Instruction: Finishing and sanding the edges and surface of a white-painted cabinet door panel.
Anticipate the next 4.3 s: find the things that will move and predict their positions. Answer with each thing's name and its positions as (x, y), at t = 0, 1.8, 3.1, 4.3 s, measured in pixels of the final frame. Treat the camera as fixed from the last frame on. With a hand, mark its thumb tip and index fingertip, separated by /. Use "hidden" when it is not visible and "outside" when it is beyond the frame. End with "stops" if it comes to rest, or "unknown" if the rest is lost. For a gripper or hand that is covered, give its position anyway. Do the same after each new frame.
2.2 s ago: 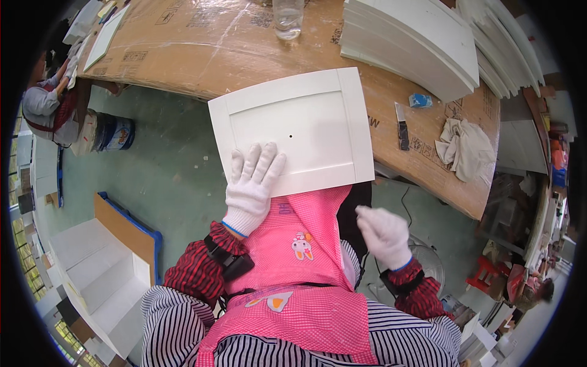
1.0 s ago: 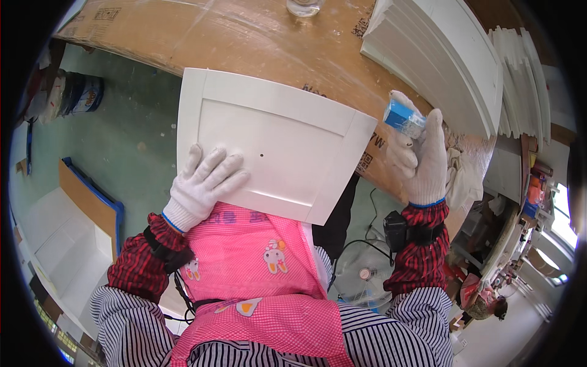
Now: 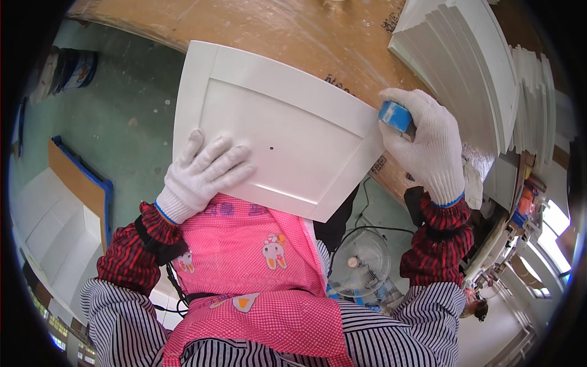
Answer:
white cabinet door panel: (271, 142) (273, 143) (259, 135) (258, 134)
small blue sanding block: (395, 117) (434, 110) (432, 144) (424, 128)
left hand: (224, 177)/(248, 162) (223, 177)/(243, 164) (218, 169)/(236, 156) (216, 169)/(232, 156)
right hand: (392, 122)/(390, 96) (413, 112)/(423, 88) (448, 146)/(437, 128) (406, 115)/(420, 108)

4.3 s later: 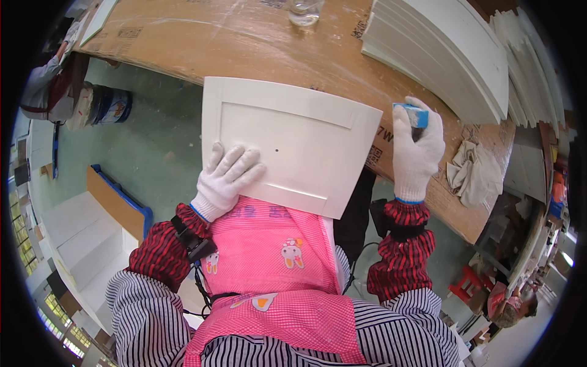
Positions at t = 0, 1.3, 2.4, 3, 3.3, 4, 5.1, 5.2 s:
white cabinet door panel: (278, 149) (284, 137) (288, 129) (328, 158) (337, 181) (334, 189) stops
small blue sanding block: (414, 117) (386, 188) (373, 207) (427, 229) (406, 258) (336, 279) (336, 276) (334, 273)
left hand: (244, 180)/(257, 167) (281, 176)/(295, 152) (243, 177)/(208, 124) (271, 201)/(278, 188) (304, 229)/(303, 208) (309, 231)/(303, 217) (316, 237)/(313, 230) (317, 237)/(315, 229)
right hand: (398, 110)/(411, 102) (408, 185)/(384, 176) (395, 202)/(377, 198) (442, 228)/(425, 218) (399, 261)/(403, 241) (322, 281)/(342, 262) (323, 276)/(341, 257) (323, 271)/(338, 252)

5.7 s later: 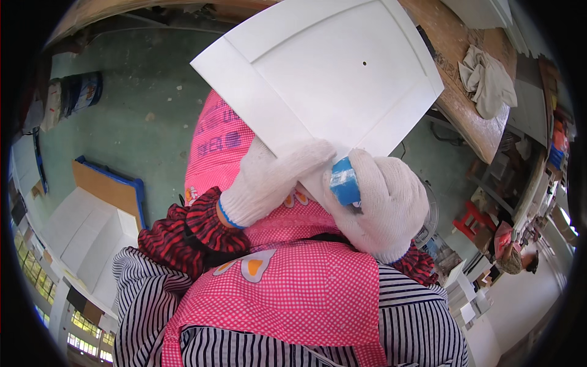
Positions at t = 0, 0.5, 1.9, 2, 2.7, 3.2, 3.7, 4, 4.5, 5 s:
white cabinet door panel: (337, 83) (335, 83) (335, 84) (336, 84) (335, 82) (335, 82) (337, 81) (337, 82) (338, 77) (325, 49)
small blue sanding block: (345, 182) (350, 188) (357, 210) (350, 202) (359, 165) (402, 195) (334, 164) (360, 192) (347, 218) (383, 180)
left hand: (326, 147)/(319, 136) (323, 143)/(317, 137) (313, 140)/(307, 135) (315, 138)/(309, 136) (317, 134)/(312, 136) (312, 133)/(311, 132) (298, 115)/(309, 128) (295, 122)/(301, 122) (293, 120)/(297, 125) (274, 129)/(266, 100)
right hand: (333, 191)/(352, 156) (329, 196)/(353, 164) (340, 211)/(360, 182) (338, 205)/(355, 172) (334, 178)/(354, 139) (379, 192)/(401, 174) (337, 175)/(347, 123) (362, 198)/(372, 150) (348, 215)/(351, 166) (377, 193)/(383, 167)

